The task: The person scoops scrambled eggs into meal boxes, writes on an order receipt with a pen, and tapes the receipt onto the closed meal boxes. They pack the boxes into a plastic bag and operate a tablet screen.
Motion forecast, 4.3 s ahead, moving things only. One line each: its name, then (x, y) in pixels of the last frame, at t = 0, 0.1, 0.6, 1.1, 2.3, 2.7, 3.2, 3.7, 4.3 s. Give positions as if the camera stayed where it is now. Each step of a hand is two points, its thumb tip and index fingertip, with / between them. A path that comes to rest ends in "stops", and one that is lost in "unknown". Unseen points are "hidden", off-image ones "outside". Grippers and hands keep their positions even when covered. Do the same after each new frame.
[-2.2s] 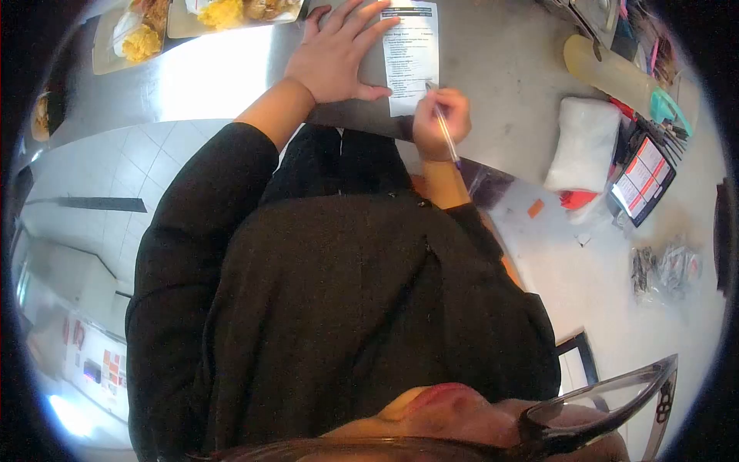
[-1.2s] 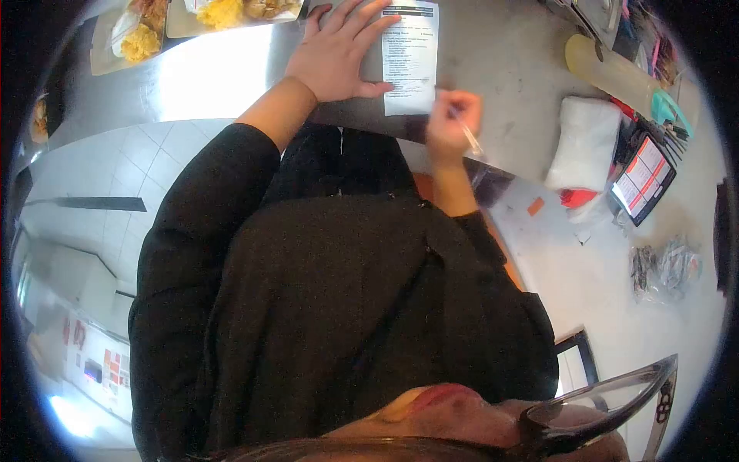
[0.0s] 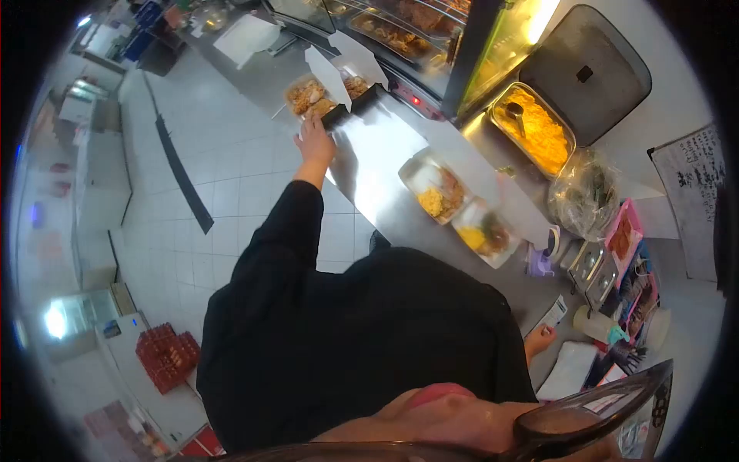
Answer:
ballpoint pen: (548, 331) (549, 330) (551, 323) (554, 313) hidden hidden hidden hidden hidden
red meal box with fried chicken: (312, 100) (311, 98) (382, 148) (383, 140) stops
red meal box with wrapped rice and chicken: (358, 85) (358, 85) (358, 85) (337, 96) (340, 114) stops
black serving scoop: (516, 114) (516, 114) (516, 114) (516, 114) (546, 117) (534, 102) (530, 108) (524, 115) hidden
left hand: (329, 133)/(320, 117) (326, 125)/(323, 115) (369, 100)/(372, 101) (313, 89)/(311, 83) (492, 111)/(492, 114) (500, 122)/(490, 112) (500, 114)/(492, 108) (510, 129)/(508, 121) (499, 112)/(502, 116)
right hand: (544, 324)/(550, 326) (536, 311)/(541, 312) (516, 302)/(519, 304) (549, 270)/(553, 270) (542, 129)/(543, 129) (522, 109)/(523, 111) (510, 114)/(512, 116) (528, 122)/(525, 126) (523, 116)/(523, 118)

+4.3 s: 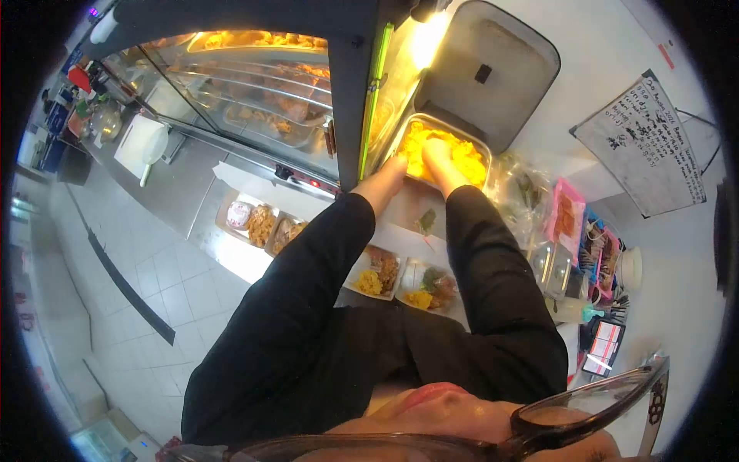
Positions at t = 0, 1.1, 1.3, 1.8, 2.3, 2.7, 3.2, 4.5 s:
black serving scoop: hidden (434, 156) (344, 194) (260, 218) (275, 207) (422, 147) stops
left hand: (403, 162)/(407, 164) (269, 284)/(282, 279) (249, 296)/(261, 289) (227, 331)/(235, 322) (246, 309)/(254, 300) (302, 285)/(262, 265) (306, 298)/(285, 278) (411, 287)/(419, 272)
right hand: (429, 152)/(429, 153) (438, 171)/(435, 174) (338, 214)/(335, 220) (257, 242)/(254, 229) (276, 234)/(272, 234) (468, 184)/(466, 176) (442, 230)/(438, 221) (543, 372)/(543, 378)

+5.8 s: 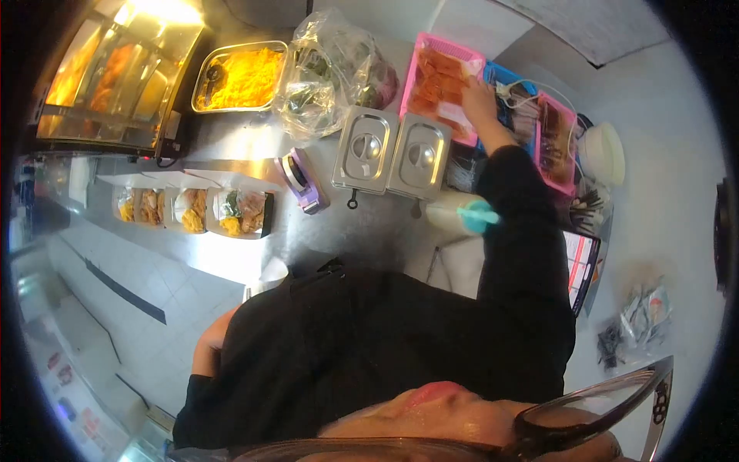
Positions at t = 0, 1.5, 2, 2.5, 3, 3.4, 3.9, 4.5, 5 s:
paper order receipt: (268, 278) (167, 327) (156, 327) (280, 293) (327, 282) (337, 264) stops
ballpoint pen: (432, 266) (432, 266) (432, 266) (432, 266) (406, 258) (353, 255) (361, 241) (386, 245) (408, 250)
red meal box with chicken, egg and greens: (242, 213) (242, 213) (242, 213) (242, 213) (242, 213) (242, 213) (242, 213) (261, 240) (273, 254)
orange sauce packet: hidden (174, 266) (106, 224) hidden hidden hidden hidden hidden hidden
left hand: (251, 314)/(250, 293) (175, 316)/(173, 303) (163, 325)/(167, 315) (286, 287)/(290, 264) (324, 271)/(311, 248) (307, 266)/(296, 249) (205, 297)/(204, 288) (211, 226)/(203, 201) (241, 275)/(244, 268)
right hand: (465, 94)/(466, 87) (179, 247)/(183, 244) (184, 268)/(189, 269) (397, 290)/(405, 289) (400, 281)/(407, 280) (350, 276)/(359, 276) (352, 252)/(362, 253) (281, 264)/(291, 263) (399, 263)/(416, 267)

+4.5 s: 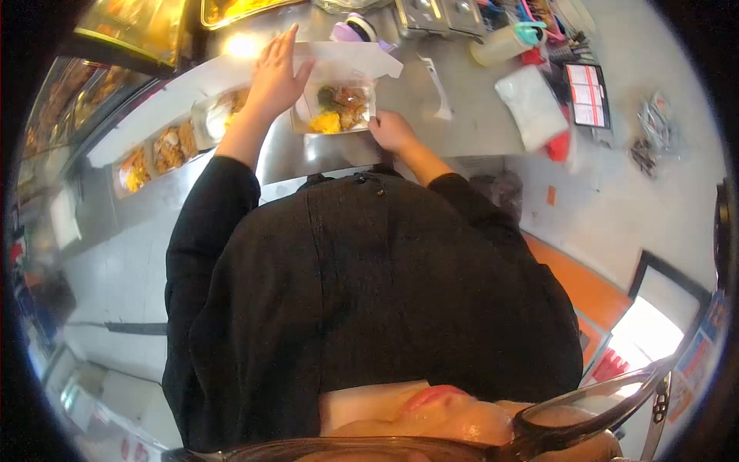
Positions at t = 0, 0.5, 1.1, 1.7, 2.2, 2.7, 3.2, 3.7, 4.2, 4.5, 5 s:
paper order receipt: (436, 89) (436, 89) (447, 63) (431, 81) stops
ballpoint pen: (460, 78) (480, 75) (480, 75) (480, 75) (471, 68) (428, 74) stops
red meal box with chicken, egg and greens: (335, 107) (354, 116) (357, 112) (377, 112) (376, 112) (386, 107) (364, 132) (345, 124) (352, 127) (352, 126) (318, 124)
left hand: (308, 61)/(298, 34) (338, 130)/(336, 125) (349, 107)/(350, 102) (423, 97)/(420, 92) (427, 96)/(421, 92) (397, 94)/(391, 71) (341, 123)/(325, 121) (310, 117)/(303, 133) (347, 153)/(347, 109) (349, 152)/(357, 113) (328, 153)/(312, 119)
right hand: (370, 118)/(375, 120) (477, 89)/(490, 91) (448, 82)/(458, 71) (469, 87)/(476, 78) (476, 77)/(481, 76) (446, 79)/(447, 72) (392, 120)/(400, 119) (376, 109)/(380, 117) (371, 149)/(359, 114) (375, 142)/(359, 122) (364, 49)/(373, 49)

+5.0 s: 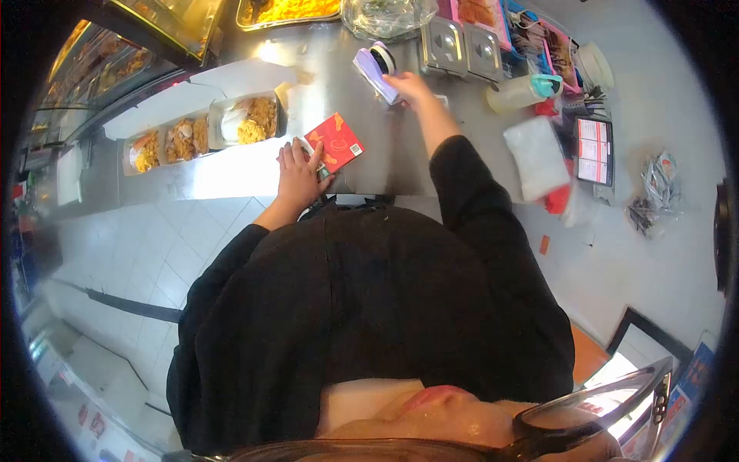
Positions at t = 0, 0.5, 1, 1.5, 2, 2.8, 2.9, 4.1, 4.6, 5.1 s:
red meal box with chicken, egg and greens: (327, 147) (331, 145) (338, 138) (336, 146) (344, 154) (336, 152) stops
red meal box with rice, chicken and egg: (249, 121) (249, 121) (249, 121) (249, 121) (259, 117) (313, 127) (323, 145) (319, 146) (320, 144) (327, 147)
left hand: (331, 177)/(321, 142) (332, 175)/(319, 142) (332, 169)/(327, 141) (293, 143)/(279, 122) (234, 126)/(218, 128) (259, 138)/(260, 142) (273, 155)/(274, 161) (287, 156)/(288, 159) (280, 144)/(279, 165) (321, 173)/(319, 131)
right hand: (383, 80)/(392, 81) (419, 99)/(414, 101) (346, 161)/(348, 167) (349, 139)/(364, 126) (356, 158)/(377, 147) (370, 133)/(371, 130) (371, 141)/(370, 141) (344, 123)/(348, 126) (349, 118)/(355, 126) (345, 163)/(329, 130)

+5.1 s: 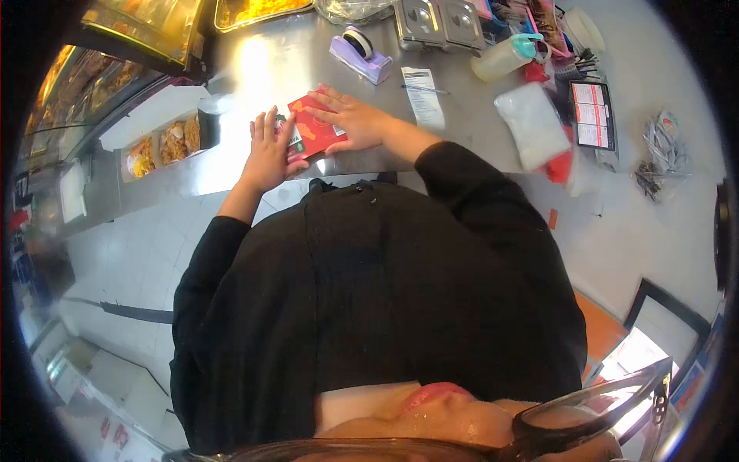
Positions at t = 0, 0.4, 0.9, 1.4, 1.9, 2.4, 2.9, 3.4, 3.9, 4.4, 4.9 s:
red meal box with chicken, egg and greens: (326, 137) (326, 137) (326, 137) (326, 137) (321, 142) (314, 148) (296, 90) (284, 91) stops
red meal box with rice, chicken and egg: (306, 127) (304, 125) (310, 114) (309, 114) (312, 114) (306, 121) (294, 68) stops
red meal box with fried chicken: (181, 140) (181, 140) (181, 140) (181, 140) (181, 140) (181, 140) (182, 139) (246, 153) (280, 144) (290, 144) (289, 147)
left hand: (303, 154)/(297, 113) (302, 153)/(304, 118) (321, 142)/(300, 112) (321, 141)/(300, 113) (321, 145)/(305, 114) (281, 140)/(270, 132) (220, 123)/(210, 126) (235, 149)/(229, 136) (272, 174)/(272, 161) (256, 146)/(260, 147) (259, 149)/(253, 138)
right hand: (326, 141)/(306, 110) (331, 141)/(309, 132) (369, 59)/(370, 64) (383, 80)/(379, 83) (333, 132)/(339, 130) (348, 117)/(353, 115) (333, 70)/(328, 76) (280, 150)/(293, 152) (332, 122)/(342, 122) (307, 125)/(310, 127) (306, 132)/(317, 123)

